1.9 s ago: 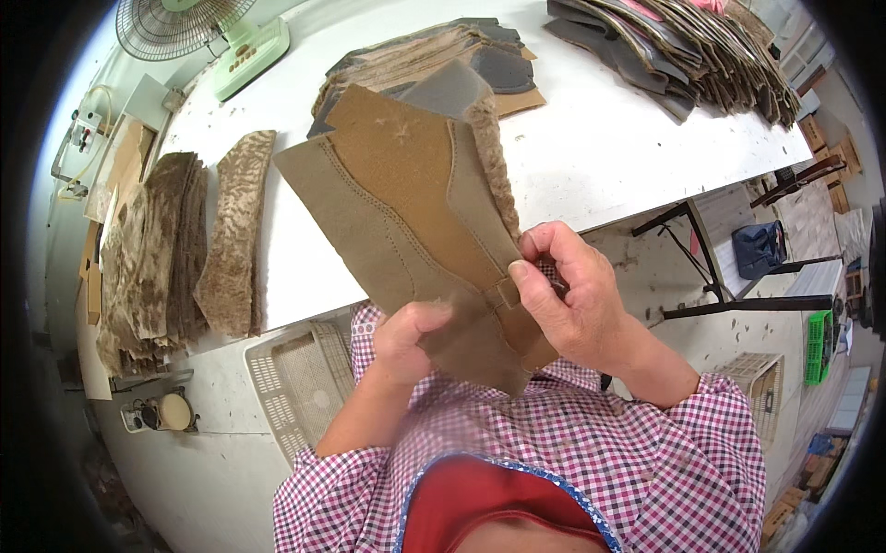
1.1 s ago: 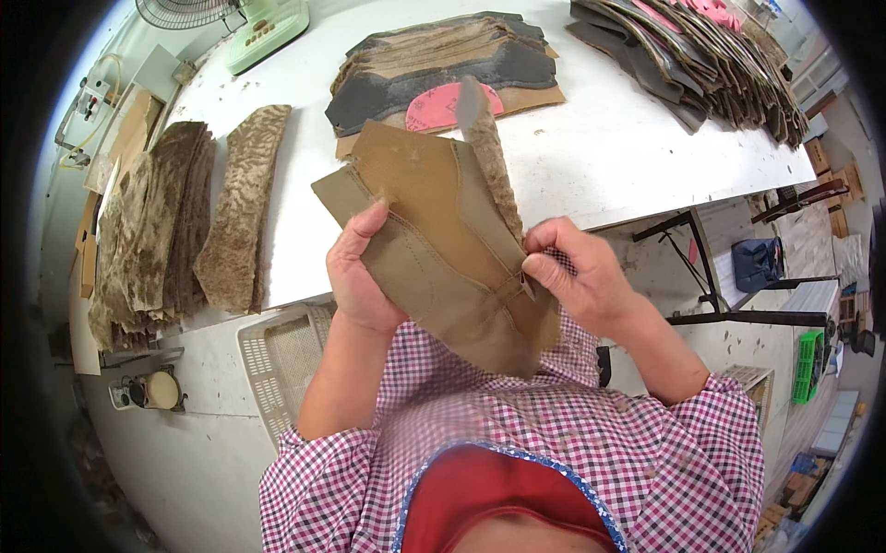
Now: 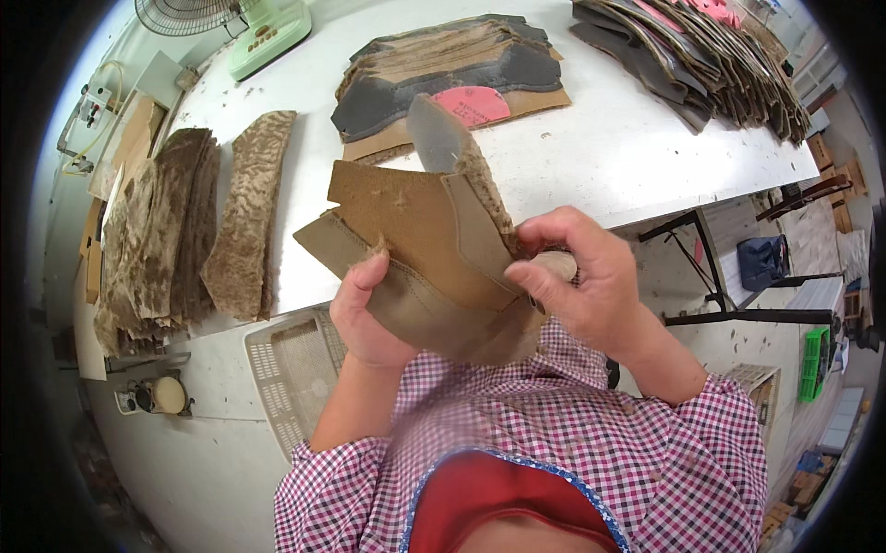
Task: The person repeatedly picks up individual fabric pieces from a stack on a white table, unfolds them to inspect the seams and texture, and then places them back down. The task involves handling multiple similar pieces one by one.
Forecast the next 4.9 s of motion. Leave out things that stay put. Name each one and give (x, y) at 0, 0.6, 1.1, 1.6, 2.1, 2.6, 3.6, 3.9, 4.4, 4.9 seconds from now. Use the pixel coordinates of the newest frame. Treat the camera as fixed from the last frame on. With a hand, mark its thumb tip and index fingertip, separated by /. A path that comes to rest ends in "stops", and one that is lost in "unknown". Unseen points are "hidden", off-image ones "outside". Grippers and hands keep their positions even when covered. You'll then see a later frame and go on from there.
tan suede boot upper: (422, 260) (428, 273) (442, 278) (453, 279) (494, 181) (441, 215) (409, 210) (406, 196) (393, 195) (400, 173)
brown fur lining piece: (468, 166) (467, 175) (451, 198) (467, 207) (574, 280) (554, 260) (501, 206) (489, 208) (485, 207) (493, 195)
left hand: (357, 264)/(406, 208) (387, 278)/(428, 219) (412, 280)/(444, 233) (433, 275)/(465, 227) (498, 325)/(512, 272) (463, 317)/(467, 264) (439, 296)/(440, 232) (437, 306)/(439, 240) (462, 271)/(444, 237) (483, 281)/(465, 250)
right hand: (518, 264)/(525, 231) (514, 282)/(525, 265) (507, 268)/(520, 254) (515, 250)/(527, 250) (583, 77)/(565, 80) (522, 240)/(500, 240) (531, 268)/(539, 241) (528, 293)/(534, 264) (522, 275)/(528, 256) (514, 265)/(520, 253)

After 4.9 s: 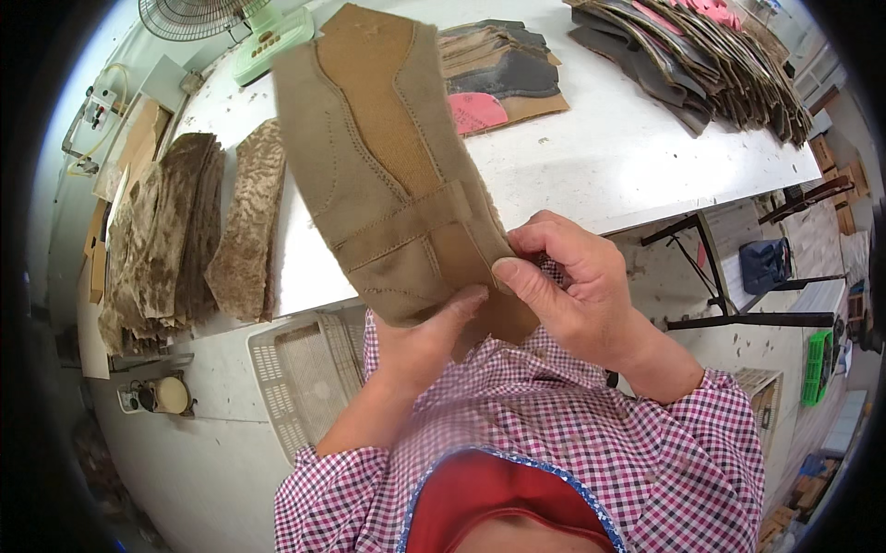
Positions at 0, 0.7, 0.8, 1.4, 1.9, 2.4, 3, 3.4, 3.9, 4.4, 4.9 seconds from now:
tan suede boot upper: (395, 180) (428, 181) (433, 183) (393, 207) (406, 216) (459, 209) hidden hidden hidden hidden hidden
brown fur lining piece: (485, 200) (507, 161) (514, 156) (444, 203) (466, 224) (492, 167) (472, 222) (470, 228) (509, 212) (524, 194) (510, 217)
left hand: (476, 285)/(458, 254) (521, 315)/(501, 274) (524, 316)/(505, 277) (464, 293)/(449, 258) (461, 279)/(442, 247) (438, 228)/(427, 189) (362, 227)/(380, 211) (369, 212)/(363, 215) (367, 213)/(352, 204) (452, 186)/(456, 159) (480, 217)/(481, 174)
right hand: (505, 269)/(511, 257) (526, 244)/(519, 235) (526, 232)/(520, 226) (508, 270)/(509, 245) (528, 294)/(536, 285) (513, 289)/(512, 284) (483, 220)/(474, 194) (480, 236)/(473, 201) (408, 247)/(408, 204) (478, 214)/(469, 191) (591, 181)/(599, 180)

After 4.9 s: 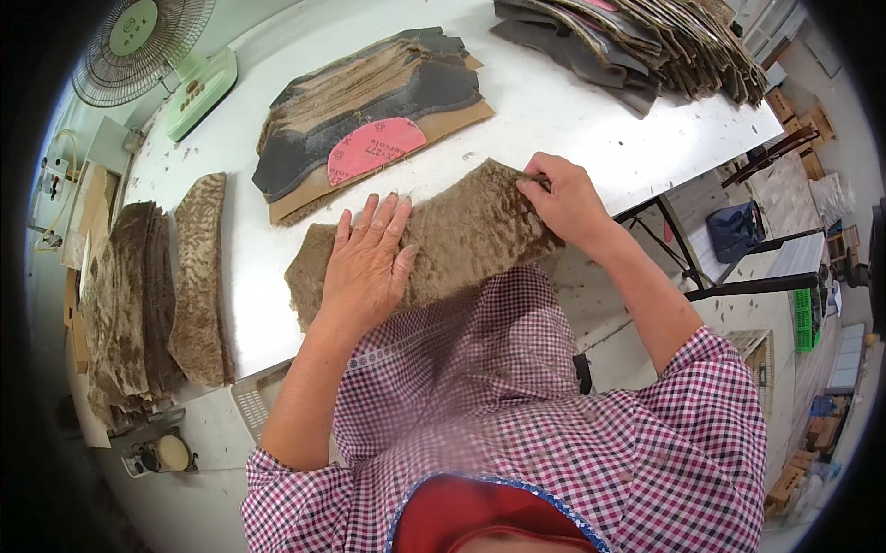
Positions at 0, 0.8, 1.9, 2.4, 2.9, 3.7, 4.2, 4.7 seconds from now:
brown fur lining piece: (443, 242) (355, 262) (191, 286) stops
tan suede boot upper: (371, 141) (371, 141) (376, 140) (420, 191) (409, 194) (384, 163) (292, 284) (340, 292)
brown fur lining piece: hidden hidden hidden hidden hidden (532, 211) (336, 279) (446, 218)
stack of boot uppers and linings: (360, 87) (360, 87) (340, 88) (355, 130) (310, 183) stops
left hand: (409, 249)/(404, 204) (448, 211)/(429, 203) (272, 137)/(259, 138) (321, 205)/(288, 179) (344, 212)/(329, 205) (379, 203)/(361, 175) (315, 288)/(353, 242) (310, 327)/(345, 282)
right hand: (523, 189)/(532, 186) (471, 224)/(460, 189) (462, 66)/(484, 68) (518, 126)/(537, 103) (424, 148)/(437, 175) (586, 203)/(553, 180) (441, 294)/(449, 209) (469, 218)/(462, 219)

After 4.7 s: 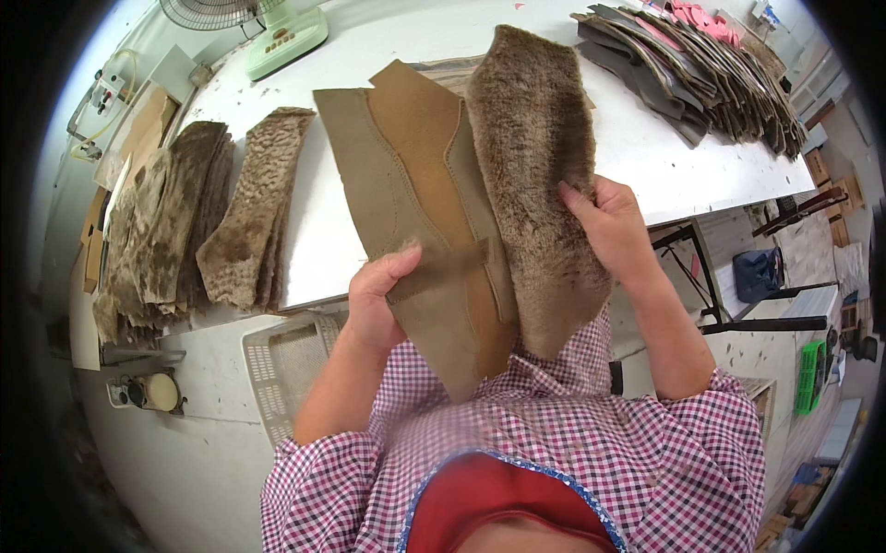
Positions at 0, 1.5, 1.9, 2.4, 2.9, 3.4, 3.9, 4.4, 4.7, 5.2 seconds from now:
tan suede boot upper: (426, 235) (426, 225) (434, 234) (455, 262) (451, 273) (456, 280) (427, 272) (438, 268) (446, 273) (461, 281)
brown fur lining piece: (540, 187) (502, 150) (491, 161) (497, 189) (537, 228) (511, 228) (464, 186) (449, 181) (456, 201) (487, 214)
left hand: (408, 250)/(437, 224) (462, 302)/(486, 257) (430, 303)/(447, 247) (376, 207)/(412, 182) (376, 247)/(425, 212) (388, 253)/(427, 219) (357, 267)/(398, 216) (403, 267)/(426, 222) (411, 270)/(438, 228) (437, 271)/(464, 233)
right hand: (561, 189)/(552, 191) (534, 258)/(533, 247) (540, 245)/(542, 236) (530, 271)/(529, 256) (553, 188)/(501, 184) (499, 191)/(500, 178) (513, 293)/(524, 268) (520, 273)/(533, 253) (518, 265)/(529, 249) (523, 269)/(544, 258)

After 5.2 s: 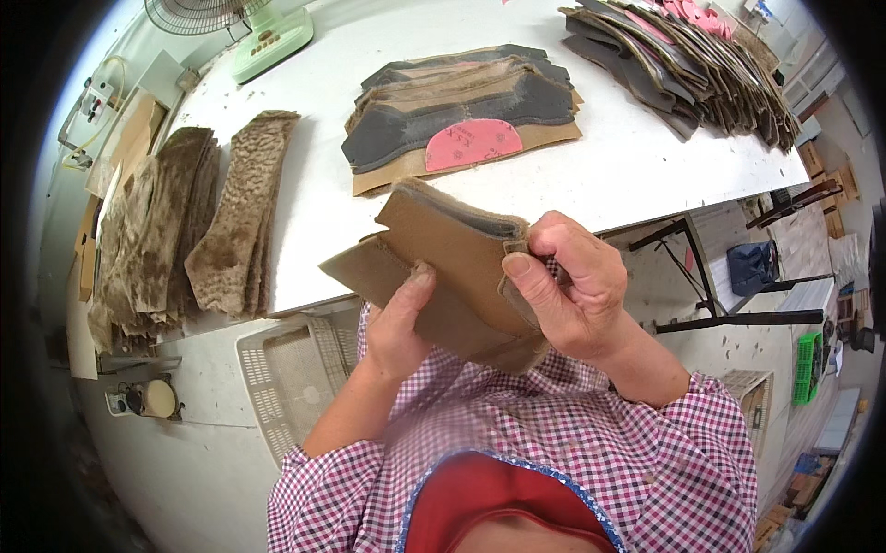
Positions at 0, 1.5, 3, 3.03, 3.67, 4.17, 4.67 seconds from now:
tan suede boot upper: (443, 283) (502, 215) (416, 231) (416, 236) (397, 220) (389, 210) (373, 221)
brown fur lining piece: (468, 214) (560, 307) (509, 249) (505, 246) (479, 211) (490, 218) (449, 210)
left hand: (418, 274)/(446, 234) (475, 330)/(500, 273) (439, 334)/(441, 266) (437, 331)/(439, 264) (429, 311)/(438, 247) (446, 313)/(443, 261) (429, 273)/(410, 231)
right hand: (505, 271)/(527, 259) (591, 104)/(570, 128) (485, 217)/(478, 215) (486, 214)/(481, 212) (516, 284)/(526, 258) (524, 296)/(530, 281) (515, 288)/(523, 270)

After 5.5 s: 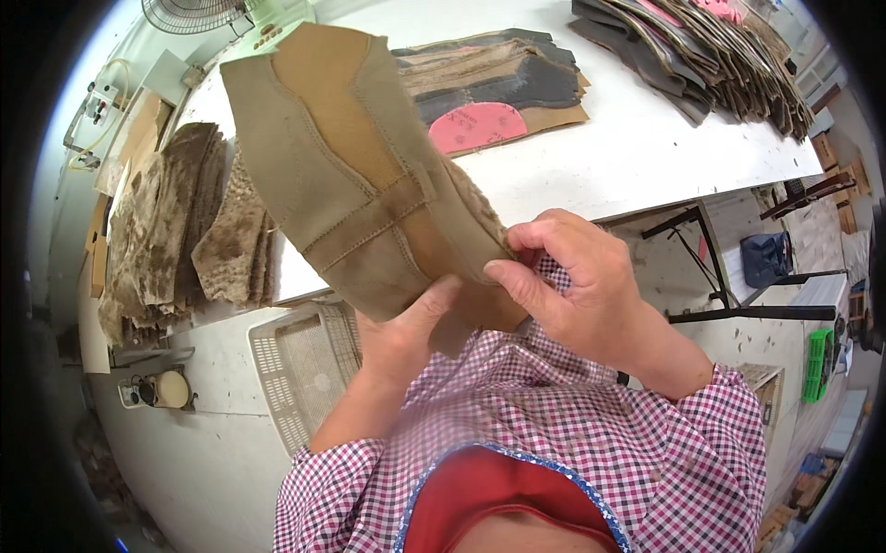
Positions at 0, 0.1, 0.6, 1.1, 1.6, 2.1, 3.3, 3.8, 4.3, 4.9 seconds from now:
tan suede boot upper: (374, 194) (372, 194) (396, 179) (413, 170) (492, 191) (396, 200) (487, 235) hidden hidden hidden
brown fur lining piece: (478, 205) (479, 205) (504, 215) (518, 206) (532, 65) (483, 224) (464, 198) (460, 216) (483, 211) (501, 219)
left hand: (449, 281)/(428, 240) (454, 284)/(434, 245) (477, 293)/(458, 258) (507, 303)/(488, 266) (539, 331)/(526, 292) (451, 277)/(438, 239) (469, 240)/(460, 226) (345, 201)/(362, 211) (363, 212)/(361, 173) (487, 199)/(466, 181)
right hand: (505, 270)/(519, 251) (506, 274)/(519, 257) (511, 274)/(525, 260) (526, 258)/(534, 254) (581, 154)/(566, 143) (587, 180)/(555, 179) (484, 182)/(483, 171) (478, 222)/(474, 198) (447, 241)/(447, 191) (552, 177)/(560, 135)

